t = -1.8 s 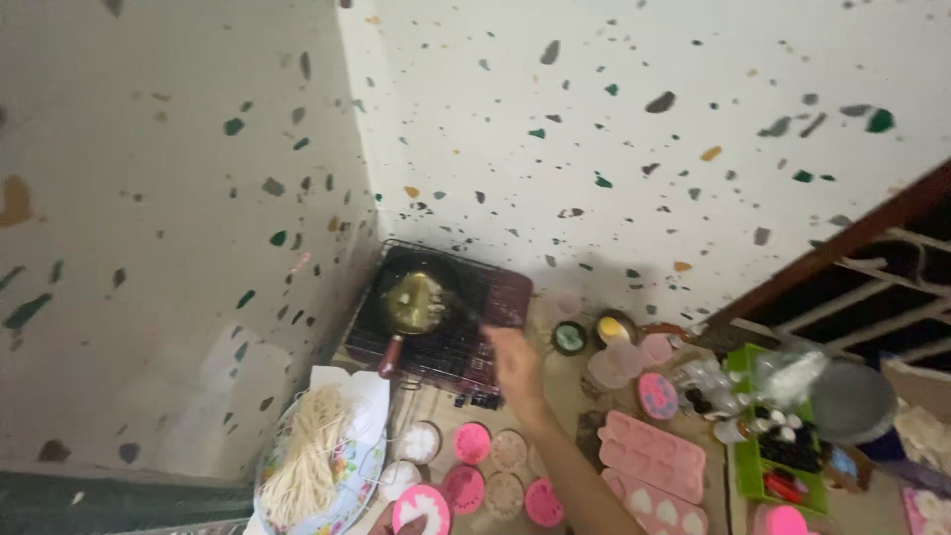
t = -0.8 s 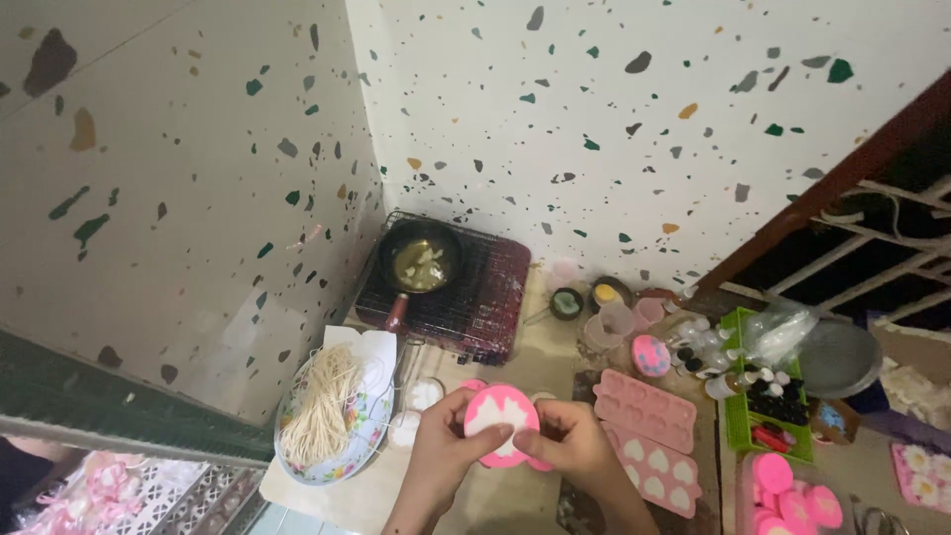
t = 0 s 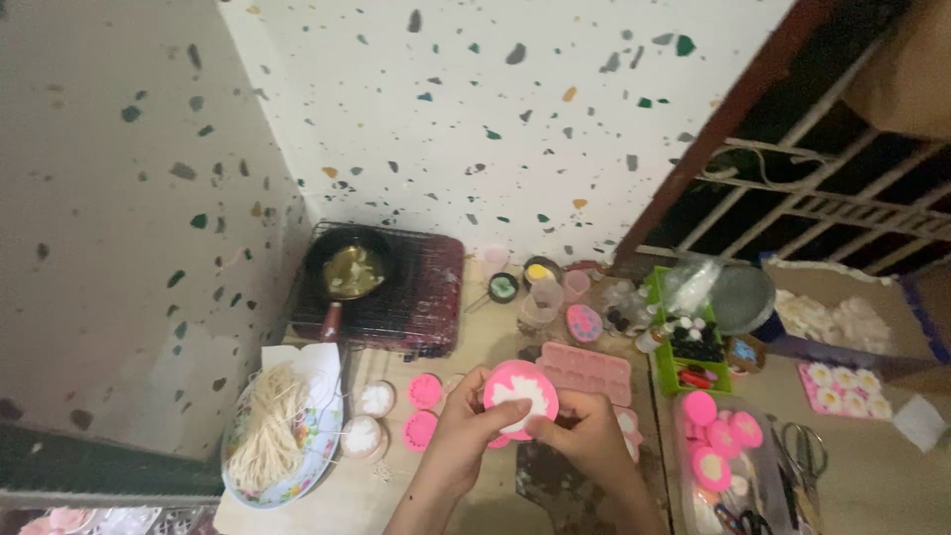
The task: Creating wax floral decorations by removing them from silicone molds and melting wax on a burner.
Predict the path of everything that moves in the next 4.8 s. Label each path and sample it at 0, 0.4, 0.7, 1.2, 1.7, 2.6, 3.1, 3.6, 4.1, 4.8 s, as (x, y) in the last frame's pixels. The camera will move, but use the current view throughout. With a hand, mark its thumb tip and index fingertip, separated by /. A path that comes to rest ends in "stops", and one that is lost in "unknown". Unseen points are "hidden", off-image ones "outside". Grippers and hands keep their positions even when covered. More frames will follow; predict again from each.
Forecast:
round pink silicone flower mold: (520, 398) (589, 431) (606, 400) (624, 403) (624, 405) (554, 387) (450, 349) (336, 260) (366, 303) (493, 383)
white wax daisy: (519, 401) (584, 430) (606, 403) (626, 406) (624, 405) (556, 385) (452, 345) (345, 257) (368, 302) (493, 381)
left hand: (520, 405)/(514, 385) (580, 414)/(594, 402) (612, 403)/(609, 382) (630, 398)/(636, 387) (631, 394)/(624, 387) (549, 384)/(542, 386) (446, 345)/(439, 353) (343, 256)/(327, 269) (367, 300)/(357, 303) (481, 376)/(497, 369)
right hand: (534, 424)/(534, 410) (614, 442)/(601, 449) (636, 417)/(618, 413) (661, 416)/(631, 415) (644, 404)/(624, 408) (585, 397)/(575, 368) (479, 336)/(470, 330) (370, 252)/(374, 263) (460, 303)/(453, 319) (522, 376)/(501, 384)

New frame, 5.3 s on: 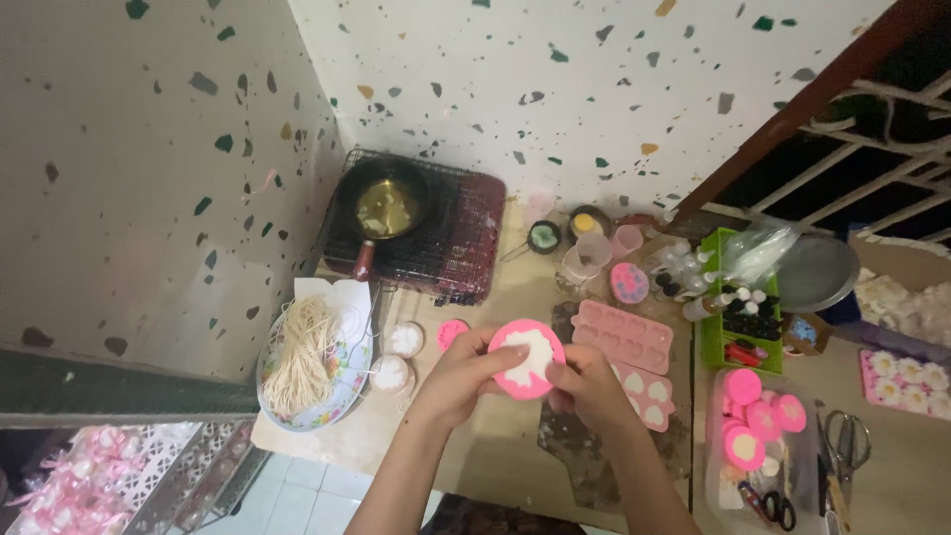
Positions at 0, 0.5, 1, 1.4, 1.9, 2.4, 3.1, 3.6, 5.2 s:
round pink silicone flower mold: (526, 358) (584, 356) (651, 411) (695, 424) (729, 377) (703, 417) (703, 374) (681, 372) hidden
white wax daisy: (526, 357) (591, 360) (670, 420) (720, 434) (760, 390) (727, 424) (739, 388) (727, 404) outside
left hand: (519, 348)/(522, 342) (579, 355)/(588, 344) (641, 388)/(650, 388) (698, 404)/(703, 404) (734, 384)/(734, 368) (703, 393)/(715, 394) (694, 380)/(698, 368) (657, 373)/(673, 381) unknown
right hand: (547, 367)/(545, 382) (611, 390)/(595, 373) (690, 449)/(659, 440) (725, 458)/(679, 410) (729, 408)/(705, 393) (728, 456)/(698, 443) (738, 409)/(779, 381) (671, 407)/(734, 371) (949, 446)/(917, 427)

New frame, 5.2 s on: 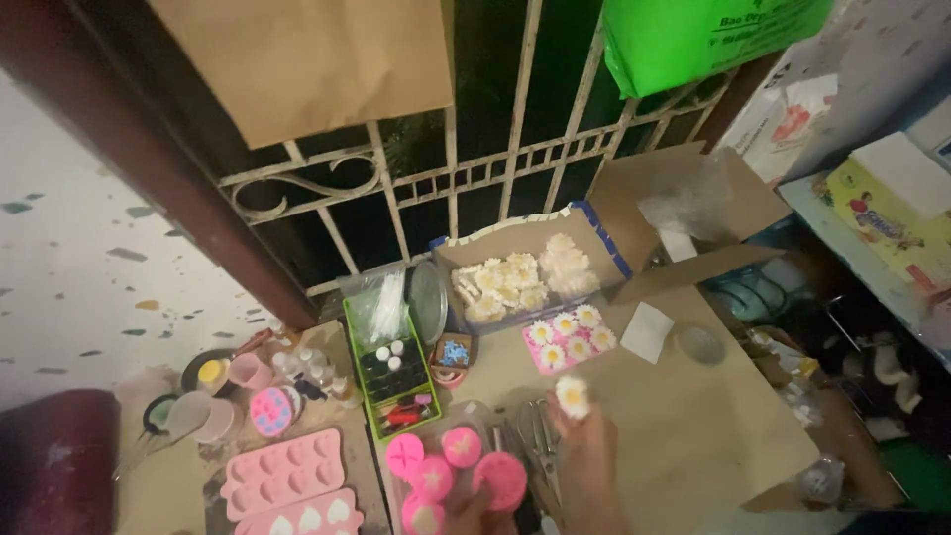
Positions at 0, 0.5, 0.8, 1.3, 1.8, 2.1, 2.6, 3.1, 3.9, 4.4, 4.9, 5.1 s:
round pink silicone flower mold: hidden hidden hidden (323, 465) outside outside outside outside outside outside outside outside
white wax daisy: (572, 395) (599, 331) (603, 348) (594, 340) stops
right hand: (584, 399)/(568, 390) (602, 332)/(614, 329) (606, 343)/(611, 335) (560, 384)/(559, 380) (330, 523)/(333, 525) outside (203, 497)/(184, 516) (167, 518)/(173, 518) outside outside outside outside

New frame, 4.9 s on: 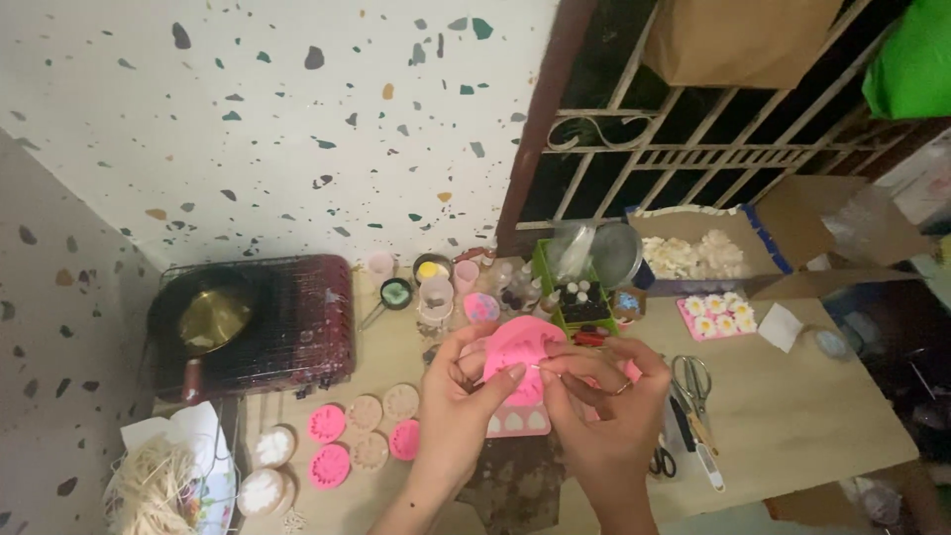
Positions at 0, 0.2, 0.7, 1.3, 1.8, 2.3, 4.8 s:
round pink silicone flower mold: (523, 358) (539, 358) (551, 361) (551, 368) (555, 374) (540, 368) hidden
left hand: (517, 370)/(501, 327) (534, 371)/(512, 324) (552, 383)/(514, 326) (546, 381)/(513, 332) (547, 383)/(521, 332) (532, 372)/(506, 329) unknown
right hand: (546, 376)/(612, 343) (561, 373)/(624, 349) (563, 381)/(607, 367) (572, 381)/(630, 359) (577, 380)/(636, 354) (613, 384)/(633, 356) (664, 433)/(659, 430)

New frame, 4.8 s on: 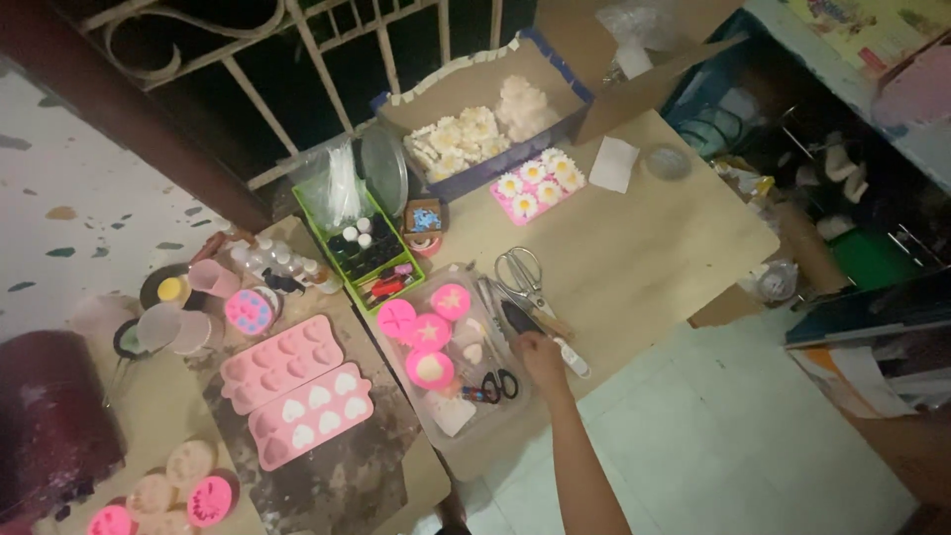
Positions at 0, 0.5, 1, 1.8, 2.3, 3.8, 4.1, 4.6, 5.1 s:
round pink silicone flower mold: hidden hidden hidden (333, 388) (303, 391) (215, 467) (222, 458) (247, 433) (242, 444)
thin wooden skewer: hidden hidden hidden hidden (434, 400) outside outside (325, 432) (274, 504)
right hand: (522, 339)/(521, 336) (533, 376)/(537, 373) (584, 415)/(591, 412) (587, 372)/(590, 365) (404, 399)/(417, 387) (230, 522)/(205, 533) (231, 510)/(201, 519) (246, 454)/(254, 443) (227, 497)/(227, 488)

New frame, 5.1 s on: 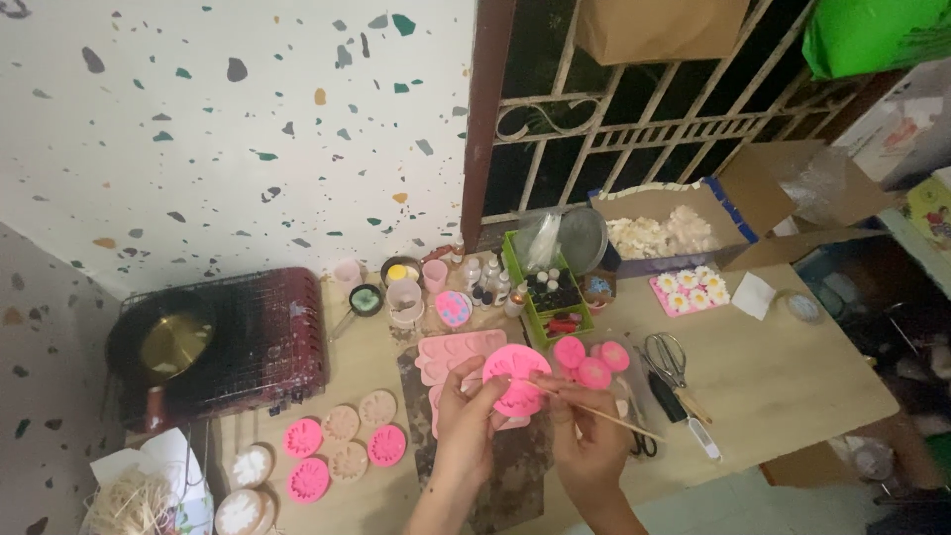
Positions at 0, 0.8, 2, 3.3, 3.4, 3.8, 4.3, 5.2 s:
round pink silicone flower mold: (517, 380) (513, 377) (458, 430) (407, 494) stops
thin wooden skewer: (594, 410) (595, 418) hidden (553, 445) (557, 439) (557, 430) hidden hidden
round beige mold with white wax: (241, 513) (241, 513) (241, 513) (241, 513) (241, 513) (248, 501) (365, 445) (458, 401)
left hand: (500, 379)/(483, 359) (498, 377)/(473, 360) (460, 430)/(453, 416) (378, 510)/(363, 503) (351, 514)/(330, 506) (275, 487)/(262, 476) (403, 444)/(390, 442) (465, 397)/(474, 385)
right hand: (555, 397)/(558, 390) (548, 399)/(556, 393) (496, 424)/(490, 428) (544, 454)/(547, 455) (557, 459)/(562, 459) (539, 455)/(549, 461) (426, 475)/(430, 446) (492, 405)/(483, 411)

